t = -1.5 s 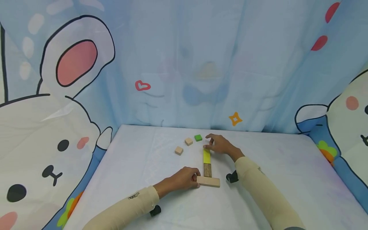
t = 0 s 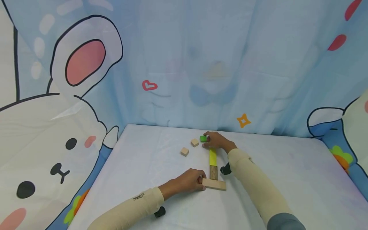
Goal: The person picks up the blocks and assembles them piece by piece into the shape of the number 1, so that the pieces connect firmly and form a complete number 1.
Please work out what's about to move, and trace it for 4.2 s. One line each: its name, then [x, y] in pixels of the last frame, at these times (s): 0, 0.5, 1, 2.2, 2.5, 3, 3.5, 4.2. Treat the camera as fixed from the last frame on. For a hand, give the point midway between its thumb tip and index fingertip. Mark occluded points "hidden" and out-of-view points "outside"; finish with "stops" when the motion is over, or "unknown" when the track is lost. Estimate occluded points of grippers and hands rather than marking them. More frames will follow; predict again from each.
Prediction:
small green block: [204, 139] [204, 138] [204, 139] [207, 139] [208, 140] [210, 141] [212, 140] [213, 142]
right hand: [213, 139] [213, 139] [214, 139] [217, 140] [218, 140] [220, 141] [222, 141] [223, 142]

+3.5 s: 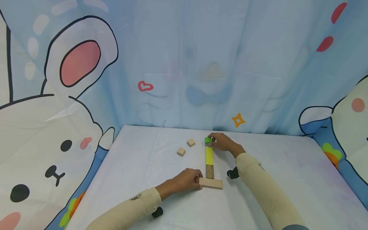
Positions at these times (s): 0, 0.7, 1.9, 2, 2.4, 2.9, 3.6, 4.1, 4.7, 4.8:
left hand: [212, 181] [212, 181] [212, 181] [212, 181] [212, 181] [212, 181] [212, 181] [211, 180] [202, 161] [202, 157]

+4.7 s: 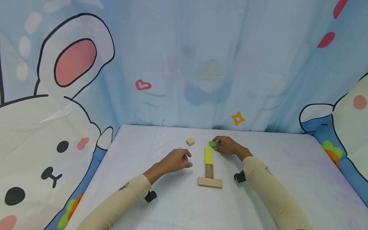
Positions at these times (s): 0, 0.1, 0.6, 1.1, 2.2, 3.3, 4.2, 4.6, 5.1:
small plain wooden block: [190, 141] [190, 141] [191, 142] [190, 142] [191, 141] [191, 141] [196, 139] [199, 139] [202, 140]
left hand: [201, 160] [201, 156] [199, 142] [197, 141] [200, 142] [201, 142] [206, 139] [208, 140] [212, 141]

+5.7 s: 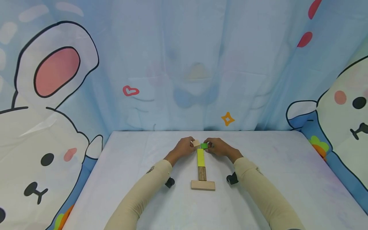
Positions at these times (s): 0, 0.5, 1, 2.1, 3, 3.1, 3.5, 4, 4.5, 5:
left hand: [205, 144] [205, 145] [205, 145] [206, 146] [204, 145] [204, 146] [200, 147] [199, 149] [196, 149] [191, 149]

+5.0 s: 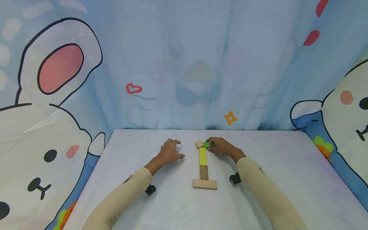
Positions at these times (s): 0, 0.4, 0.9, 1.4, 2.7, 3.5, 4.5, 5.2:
small plain wooden block: hidden [175, 153] [175, 153] [175, 152] [176, 153] [181, 151] [188, 149] [191, 148]
left hand: [193, 148] [189, 150] [188, 151] [187, 151] [187, 152] [192, 150] [198, 148] [201, 147]

